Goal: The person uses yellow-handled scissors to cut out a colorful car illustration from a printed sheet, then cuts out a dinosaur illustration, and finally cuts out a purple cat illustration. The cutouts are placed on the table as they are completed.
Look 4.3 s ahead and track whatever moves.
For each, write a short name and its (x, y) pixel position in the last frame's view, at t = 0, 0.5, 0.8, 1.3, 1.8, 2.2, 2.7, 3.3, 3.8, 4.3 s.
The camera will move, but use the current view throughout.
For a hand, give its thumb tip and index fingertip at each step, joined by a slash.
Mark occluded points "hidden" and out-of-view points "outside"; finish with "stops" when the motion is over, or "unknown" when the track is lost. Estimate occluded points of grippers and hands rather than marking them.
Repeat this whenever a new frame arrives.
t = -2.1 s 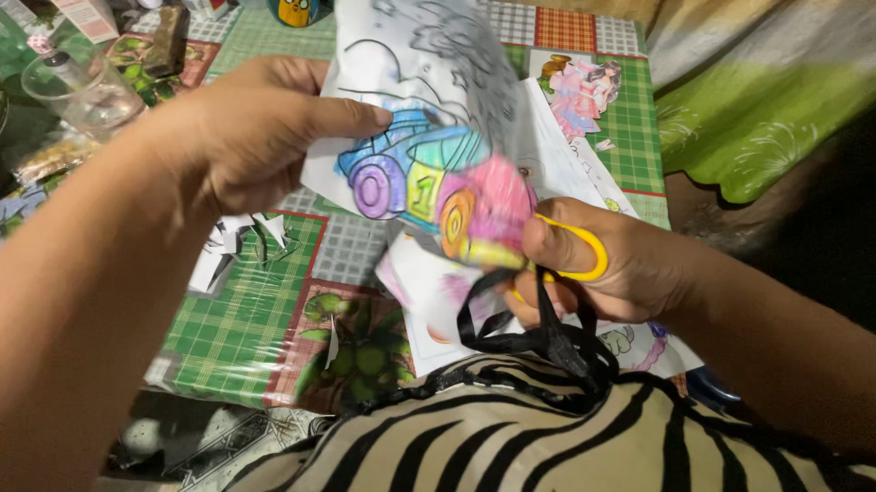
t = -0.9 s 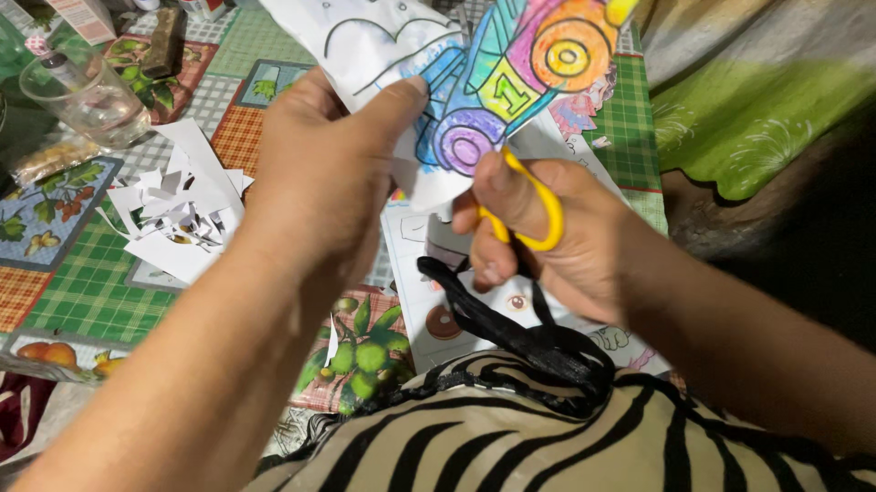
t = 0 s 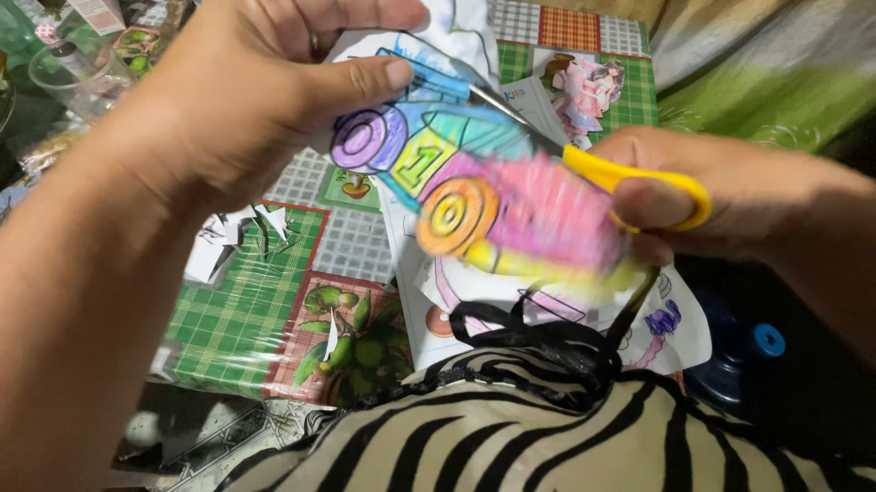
yellow-handled scissors: (572, 159) (564, 132) (528, 127) (490, 129) (427, 152) (407, 151) (418, 162) (450, 122) (472, 129) (529, 147)
colorful paper race car: (472, 184) (442, 201) (438, 210) (437, 200) (338, 184) (283, 193) (273, 210) (307, 146) (296, 132) (291, 100)
dinosaur and rocket coloring sheet: (445, 30) (455, 24) (470, 31) (469, 39) (502, 81) (421, 105) (385, 172) stops
left hand: (402, 68)/(422, 22) (393, 66)/(426, 13) (402, 75)/(434, 25) (394, 86)/(421, 2) (332, 141)/(345, 151) (297, 146)/(312, 162) (266, 140)/(287, 164) (327, 67)/(335, 103) (330, 67)/(322, 112) (331, 33)/(326, 81)
right hand: (634, 191)/(607, 255) (664, 145)/(586, 216) (641, 132)/(553, 221) (551, 144)/(561, 224) (436, 151)/(433, 221) (443, 123)/(412, 229) (447, 170)/(419, 243) (473, 116)/(429, 213) (510, 137)/(465, 217) (610, 163)/(560, 238)

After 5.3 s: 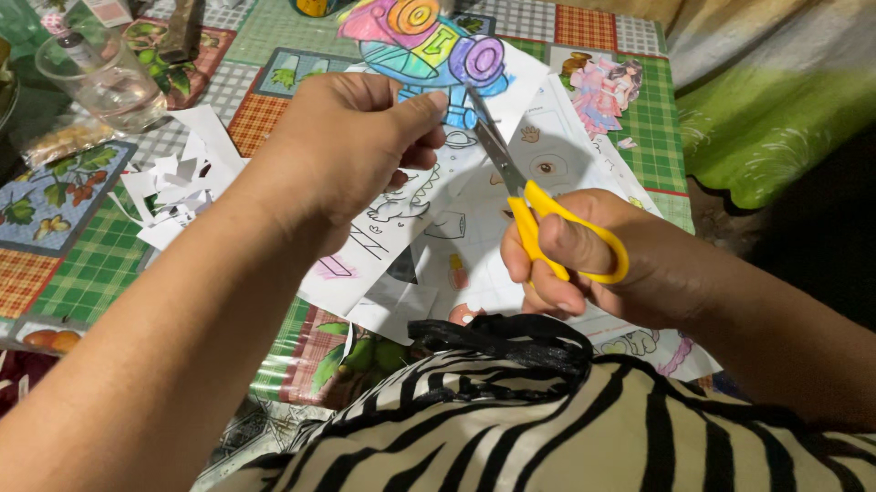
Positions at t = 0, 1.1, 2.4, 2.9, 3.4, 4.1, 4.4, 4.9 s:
yellow-handled scissors: (524, 198) (553, 217) (543, 161) (547, 128) (548, 117) (557, 118) (547, 144) (529, 185)
colorful paper race car: (424, 52) (459, 64) (401, 54) (445, 100) (455, 103) (427, 87) (382, 57) (402, 90)
left hand: (442, 102)/(432, 141) (453, 110)/(430, 144) outside (406, 97)/(417, 94) (429, 114)/(457, 96) (366, 89)/(394, 87) outside/(314, 13) (458, 109)/(442, 122)
right hand: (552, 219)/(524, 277) (604, 251)/(577, 303) (593, 188)/(533, 252) (568, 139)/(518, 215) (590, 105)/(525, 205) (579, 147)/(546, 209) (553, 167)/(537, 230) (529, 196)/(504, 258)

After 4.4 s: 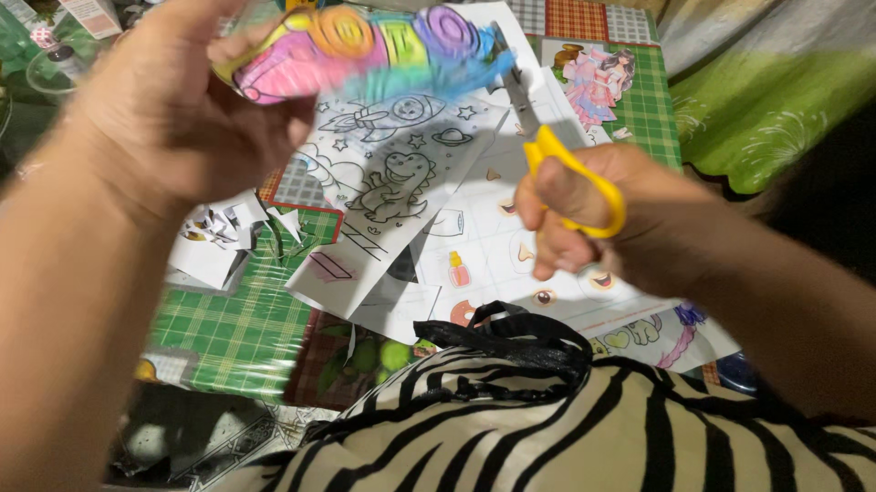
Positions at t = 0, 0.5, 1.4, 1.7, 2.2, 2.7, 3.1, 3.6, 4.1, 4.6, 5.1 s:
yellow-handled scissors: (539, 141) (522, 182) (544, 137) (550, 151) (527, 147) (534, 157) (527, 146) (521, 175) (590, 86) (655, 115) (781, 54)
colorful paper race car: (370, 57) (396, 92) (395, 36) (404, 35) (382, 52) (391, 39) (393, 57) (380, 62) (475, 187) (535, 146) (583, 80)
left hand: outside/(300, 15) (449, 108)/(433, 121) (448, 66)/(440, 81) (434, 64)/(430, 61) (446, 74)/(438, 91) (441, 62)/(433, 67) (445, 87)/(437, 97) (426, 104)/(419, 112) (424, 229)/(408, 222) (368, 177)/(365, 176) (316, 159)/(318, 175)
right hand: (545, 164)/(533, 228) (522, 194)/(500, 256) (582, 153)/(525, 231) (608, 172)/(551, 246) (541, 167)/(512, 233) (549, 189)/(521, 248) (559, 167)/(512, 240) (523, 208)/(515, 259) (531, 128)/(515, 129) (614, 135)/(599, 141) (719, 83)/(723, 93)

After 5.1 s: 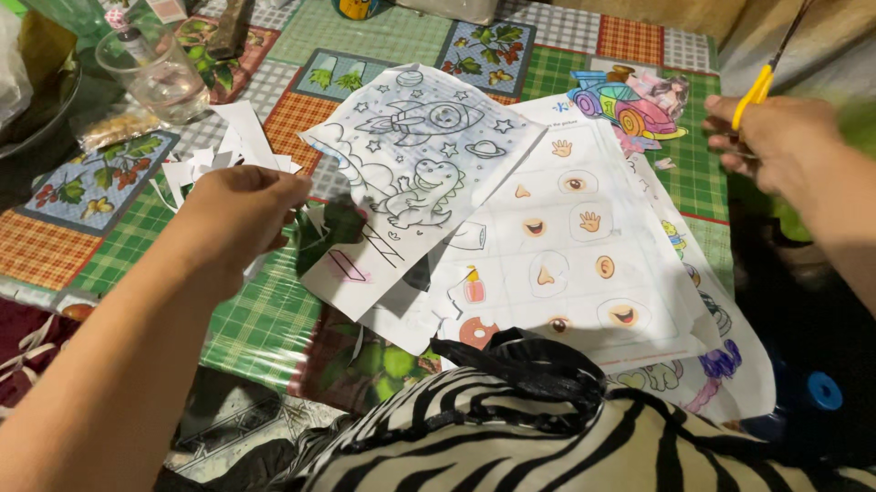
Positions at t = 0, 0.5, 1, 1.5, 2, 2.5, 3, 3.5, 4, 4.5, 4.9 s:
yellow-handled scissors: (762, 79) (559, 270) (443, 180) (475, 168) (501, 151) (498, 153) (490, 141) (495, 143) (492, 139) (506, 132) (505, 131)
dinosaur and rocket coloring sheet: (413, 157) (382, 150) (299, 67) (351, 114) (368, 116) (393, 89) (368, 89) (361, 86) (369, 90) (385, 95) (377, 90)
left hand: (306, 178)/(308, 194) (354, 154)/(331, 168) (355, 32)/(378, 52) (409, 123)/(438, 154) (442, 137)/(475, 163) (450, 77)/(472, 109) (447, 54)/(496, 138) (439, 59)/(487, 126) (450, 59)/(503, 162) (463, 76)/(507, 176) (457, 66)/(511, 141)
right hand: (704, 106)/(708, 114) (545, 319)/(558, 321) (450, 156)/(392, 262) (471, 163)/(443, 244) (491, 154)/(476, 224) (510, 145)/(472, 218) (492, 144)/(445, 209) (498, 144)/(450, 210) (492, 147)/(437, 218) (510, 144)/(456, 210) (494, 146)/(462, 209)

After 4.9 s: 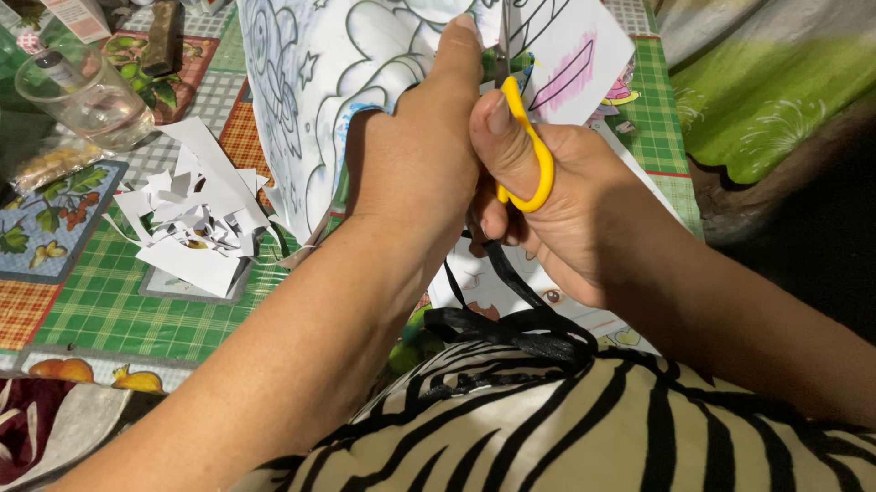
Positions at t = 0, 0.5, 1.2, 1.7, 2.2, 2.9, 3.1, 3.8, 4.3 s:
yellow-handled scissors: (506, 87) (521, 123) (547, 127) (550, 123) (548, 124) (563, 82) (565, 82) (574, 101) (521, 170)
dinosaur and rocket coloring sheet: (376, 57) (385, 31) (391, 34) (397, 28) (391, 46) (405, 52) (395, 49) (382, 42) (373, 38)
left hand: (456, 27)/(514, 105) (448, 21)/(449, 107) (460, 60)/(453, 103) (472, 39)/(468, 87) (479, 35)/(460, 126) (495, 43)/(464, 135) (489, 37)/(469, 129) (445, 63)/(441, 86) (425, 62)/(421, 52)
right hand: (495, 101)/(466, 173) (515, 141)/(494, 212) (613, 128)/(522, 216) (615, 140)/(516, 221) (589, 133)/(510, 211) (590, 90)/(524, 177) (596, 90)/(534, 184) (622, 112)/(562, 200) (560, 191)/(510, 256)

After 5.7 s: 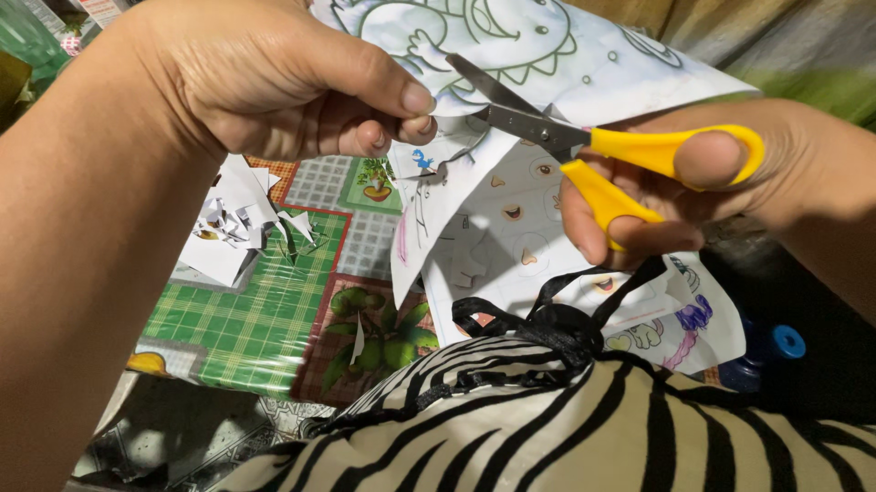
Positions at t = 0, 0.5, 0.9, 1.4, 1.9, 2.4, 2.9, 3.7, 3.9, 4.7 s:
yellow-handled scissors: (586, 152) (597, 145) (602, 164) (585, 208) (555, 201) (561, 171) (575, 96) (594, 140) (603, 168) (591, 185)
dinosaur and rocket coloring sheet: (513, 55) (515, 55) (510, 69) (521, 91) (522, 75) (469, 49) (435, 47) (447, 61) (463, 81) (471, 86)
left hand: (410, 96)/(413, 105) (409, 99)/(410, 98) (416, 106)/(423, 114) (431, 76)/(434, 58) (448, 55)/(446, 40) (446, 38)/(440, 22) (511, 30)/(522, 88) (450, 81)/(450, 88) (450, 106)/(447, 97) (449, 114)/(459, 95)
right hand: (721, 156)/(592, 244) (685, 136)/(620, 237) (720, 193)/(638, 254) (696, 235)/(613, 301) (674, 211)/(563, 296) (653, 199)/(548, 270) (584, 107)/(530, 201) (677, 147)/(591, 236) (708, 169)/(599, 264) (677, 198)/(590, 278)

